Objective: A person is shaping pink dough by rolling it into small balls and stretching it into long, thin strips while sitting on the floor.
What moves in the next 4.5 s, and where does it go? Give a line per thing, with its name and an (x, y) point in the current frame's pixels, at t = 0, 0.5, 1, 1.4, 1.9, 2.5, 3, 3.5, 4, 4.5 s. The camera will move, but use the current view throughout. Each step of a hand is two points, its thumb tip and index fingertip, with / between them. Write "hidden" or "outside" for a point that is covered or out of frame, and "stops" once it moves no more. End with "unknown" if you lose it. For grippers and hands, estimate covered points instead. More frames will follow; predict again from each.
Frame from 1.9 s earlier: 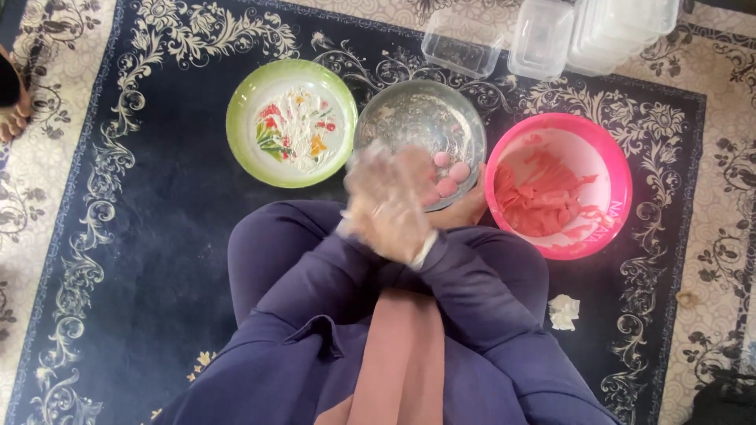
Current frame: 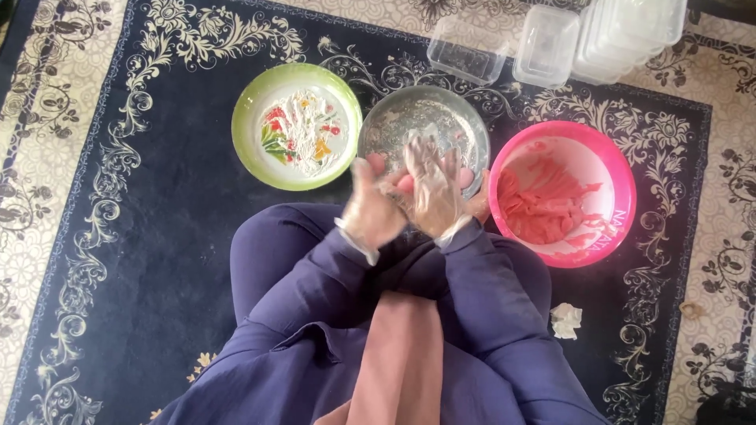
small piece of pink dough: (405, 184) (404, 184) (402, 179) (398, 173) (413, 165) (393, 160) (404, 177) (415, 162) (402, 167) (410, 171)
left hand: (342, 164)/(402, 148) (394, 169)/(410, 159) (400, 168)/(410, 156) (414, 181)/(410, 173) (391, 157)/(389, 155) (396, 165)/(399, 150) (411, 174)/(409, 170) (391, 157)/(392, 157) (404, 160)/(407, 157) (409, 164)/(413, 164)
right hand: (405, 178)/(404, 142) (380, 198)/(394, 153) (393, 181)/(402, 166) (406, 168)/(409, 175) (448, 156)/(447, 160) (418, 175)/(409, 162) (417, 179)/(412, 171) (438, 154)/(439, 148) (422, 161)/(421, 155) (413, 170)/(401, 166)

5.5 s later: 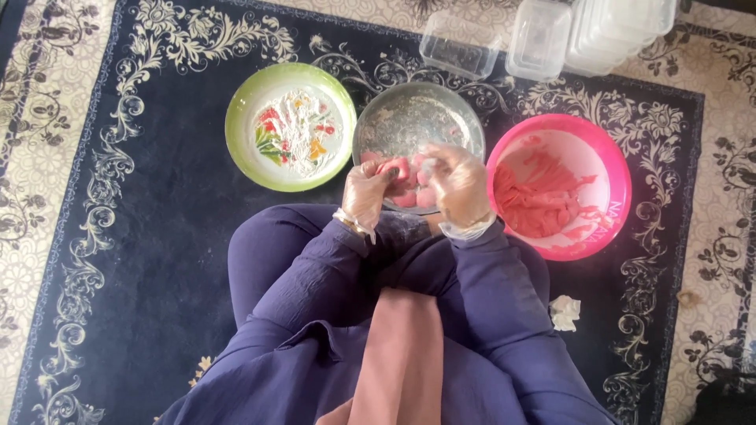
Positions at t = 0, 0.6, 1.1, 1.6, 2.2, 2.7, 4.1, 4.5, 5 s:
small piece of pink dough: (398, 168) (412, 164) (413, 156) (405, 164) (413, 175) (422, 159) (421, 164) (420, 148) (401, 165)
left hand: (408, 166)/(405, 160) (388, 155)/(394, 157) (405, 170)/(406, 161) (400, 163)/(406, 152) (410, 166)/(414, 161) (391, 158)/(395, 153) (392, 162)/(394, 155) (381, 151)/(383, 142) (398, 162)/(399, 151)
right hand: (418, 165)/(412, 150) (435, 160)/(439, 153) (437, 153)/(434, 151) (420, 162)/(423, 146) (426, 170)/(421, 163) (445, 152)/(444, 149) (449, 166)/(449, 155) (450, 150)/(456, 137) (455, 202)/(443, 151)

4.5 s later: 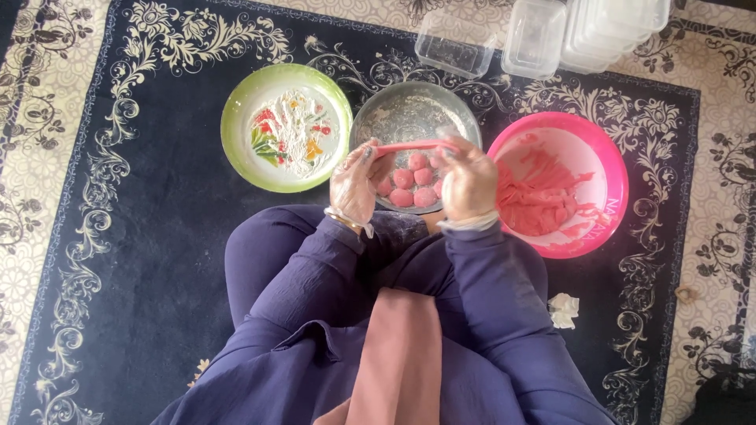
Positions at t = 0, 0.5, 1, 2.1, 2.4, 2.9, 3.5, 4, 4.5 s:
small piece of pink dough: (412, 145) (394, 163) (405, 173) (389, 163) (405, 177) (409, 159) (395, 173) (403, 177) (403, 175)
left hand: (374, 150)/(376, 140) (390, 160)/(392, 149) (404, 163)/(403, 166) (394, 157)/(396, 152) (399, 159)/(405, 170) (378, 151)/(384, 159) (399, 167)/(402, 168) (393, 163)/(400, 166) (402, 172)/(403, 167)
right hand: (442, 147)/(447, 134) (447, 200)/(434, 148) (409, 163)/(406, 159) (394, 175)/(393, 144) (392, 169)/(394, 164) (431, 159)/(442, 149) (389, 175)/(389, 150) (382, 177)/(392, 152) (407, 177)/(401, 171)

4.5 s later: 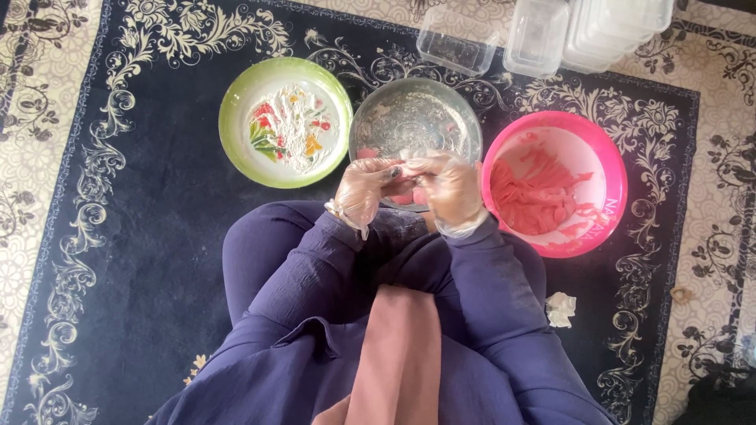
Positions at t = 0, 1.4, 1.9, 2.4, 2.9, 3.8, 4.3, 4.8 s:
small piece of pink dough: (405, 172) (418, 157) (402, 157) (404, 164) (409, 162) (391, 156) (399, 175) (415, 156)
left hand: (404, 169)/(405, 164) (375, 149)/(385, 157) (413, 168)/(411, 150) (403, 161)/(404, 154) (390, 155)/(392, 155) (392, 153)/(395, 147) (403, 166)/(402, 162) (382, 151)/(384, 145)
right hand: (409, 175)/(403, 169) (451, 155)/(453, 145) (401, 167)/(396, 152) (404, 166)/(407, 142) (427, 159)/(428, 152) (422, 155)/(420, 134) (398, 166)/(390, 159) (436, 155)/(440, 146)

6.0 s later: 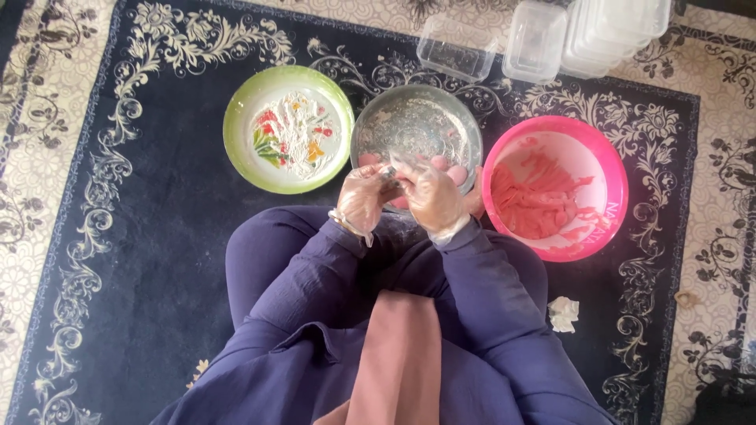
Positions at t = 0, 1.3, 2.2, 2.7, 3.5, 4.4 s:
small piece of pink dough: (399, 178) (388, 160) (403, 163) (403, 153) (397, 177) (407, 149)
left hand: (397, 164)/(396, 162) (402, 165)/(389, 144) (387, 155)/(389, 155) (387, 155)/(388, 146) (395, 167)/(398, 165) (385, 156)/(391, 145)
right hand: (396, 176)/(388, 164) (407, 174)/(406, 139) (417, 163)/(420, 152) (418, 162)/(426, 135) (392, 184)/(388, 160) (411, 159)/(417, 137)

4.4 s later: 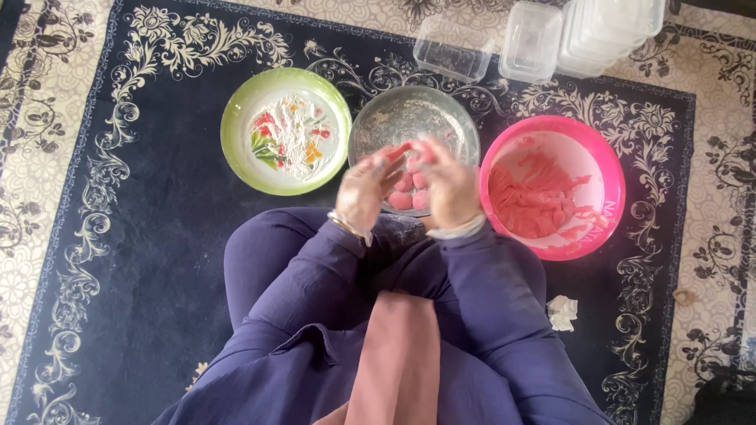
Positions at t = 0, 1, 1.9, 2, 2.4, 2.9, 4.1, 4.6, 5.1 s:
small piece of pink dough: (404, 150) (407, 174) (391, 168) (390, 166) (395, 180) (407, 174) (388, 164) (397, 178) (407, 153)
left hand: (382, 157)/(389, 147) (396, 164)/(395, 174) (401, 167)/(402, 156) (400, 169)/(399, 158) (395, 166)/(405, 175) (394, 165)/(394, 175) (396, 165)/(395, 161) (396, 169)/(397, 174) (365, 149)/(374, 145)
right hand: (408, 160)/(414, 138) (400, 178)/(404, 166) (390, 187)/(394, 142) (393, 189)/(400, 143) (381, 188)/(383, 151) (415, 174)/(410, 164) (446, 161)/(413, 143) (394, 175)/(385, 165) (442, 155)/(449, 143)

